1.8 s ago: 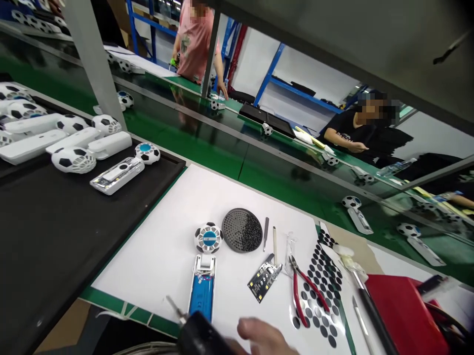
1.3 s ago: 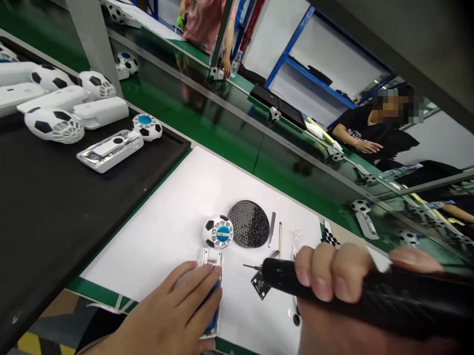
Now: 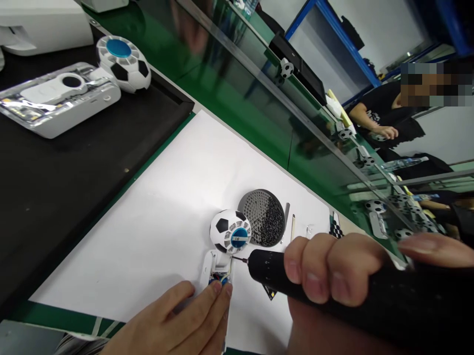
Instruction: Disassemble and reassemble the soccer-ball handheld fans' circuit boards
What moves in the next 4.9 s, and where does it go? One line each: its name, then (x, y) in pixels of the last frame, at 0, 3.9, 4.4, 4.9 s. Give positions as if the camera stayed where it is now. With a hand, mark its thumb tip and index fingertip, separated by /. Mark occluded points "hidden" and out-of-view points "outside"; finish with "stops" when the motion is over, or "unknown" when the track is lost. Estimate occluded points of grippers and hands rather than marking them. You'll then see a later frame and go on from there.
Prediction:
left hand: outside/(240, 308) outside/(228, 329) outside/(229, 323) outside/(225, 330)

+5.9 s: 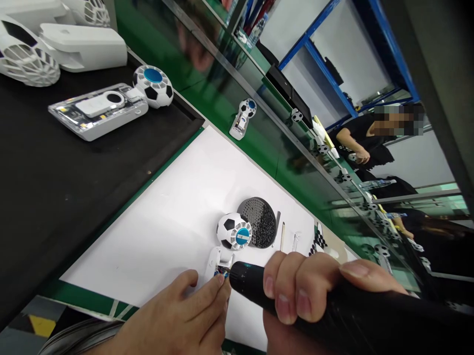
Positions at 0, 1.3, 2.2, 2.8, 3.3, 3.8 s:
black electric screwdriver: (341, 308) (329, 284) (323, 272) (320, 266) (344, 273) (366, 280)
left hand: (226, 329)/(226, 318) (230, 338)/(225, 314) (229, 341)/(227, 314) (222, 320)/(227, 307) (226, 325)/(231, 307) (233, 343)/(231, 311)
right hand: (370, 293)/(365, 300) (347, 246)/(318, 300) unknown

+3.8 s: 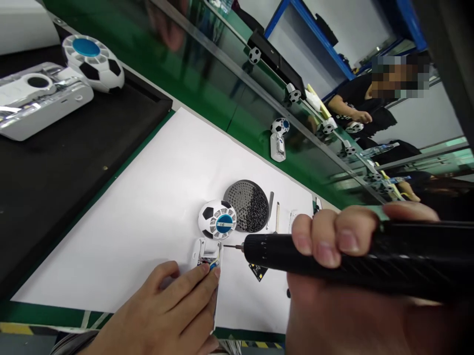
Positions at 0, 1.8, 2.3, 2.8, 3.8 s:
black electric screwdriver: (359, 256) hidden (375, 297) (410, 306) (410, 306)
soccer-ball fan head: (217, 220) (217, 220) (221, 236) (225, 249) (248, 267)
white fan handle with blue battery: (204, 263) (204, 263) (188, 269) (173, 274) (172, 273)
small white hinge bracket: (210, 250) (210, 250) (204, 255) (198, 259) (218, 262)
left hand: (225, 333)/(221, 301) (226, 316)/(217, 286) unknown

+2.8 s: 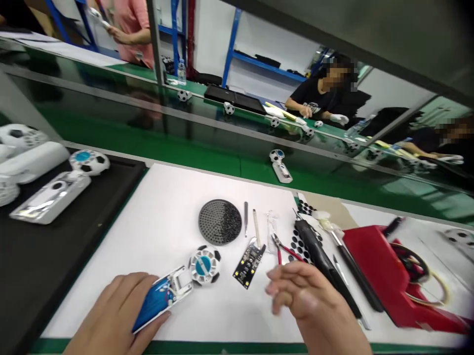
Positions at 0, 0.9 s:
soccer-ball fan head: (204, 265) (218, 274)
small white hinge bracket: (181, 281) (190, 276)
right hand: (296, 282)/(285, 264) (213, 294)/(204, 253)

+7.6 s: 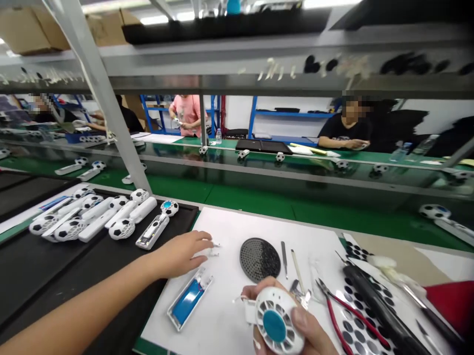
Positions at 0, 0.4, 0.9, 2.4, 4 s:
soccer-ball fan head: (278, 320) (283, 324) (266, 315) (258, 328) (253, 312)
white fan handle with blue battery: (190, 300) (190, 300) (190, 300) (190, 300) (207, 339)
small white hinge bracket: (215, 250) (213, 249) hidden (231, 352) (226, 331)
left hand: (202, 258)/(212, 248) (218, 256)/(218, 247) unknown
right hand: (289, 307)/(260, 296) (292, 286)/(263, 290) (273, 291)/(253, 298) (262, 311)/(243, 311) (251, 290)/(242, 297)

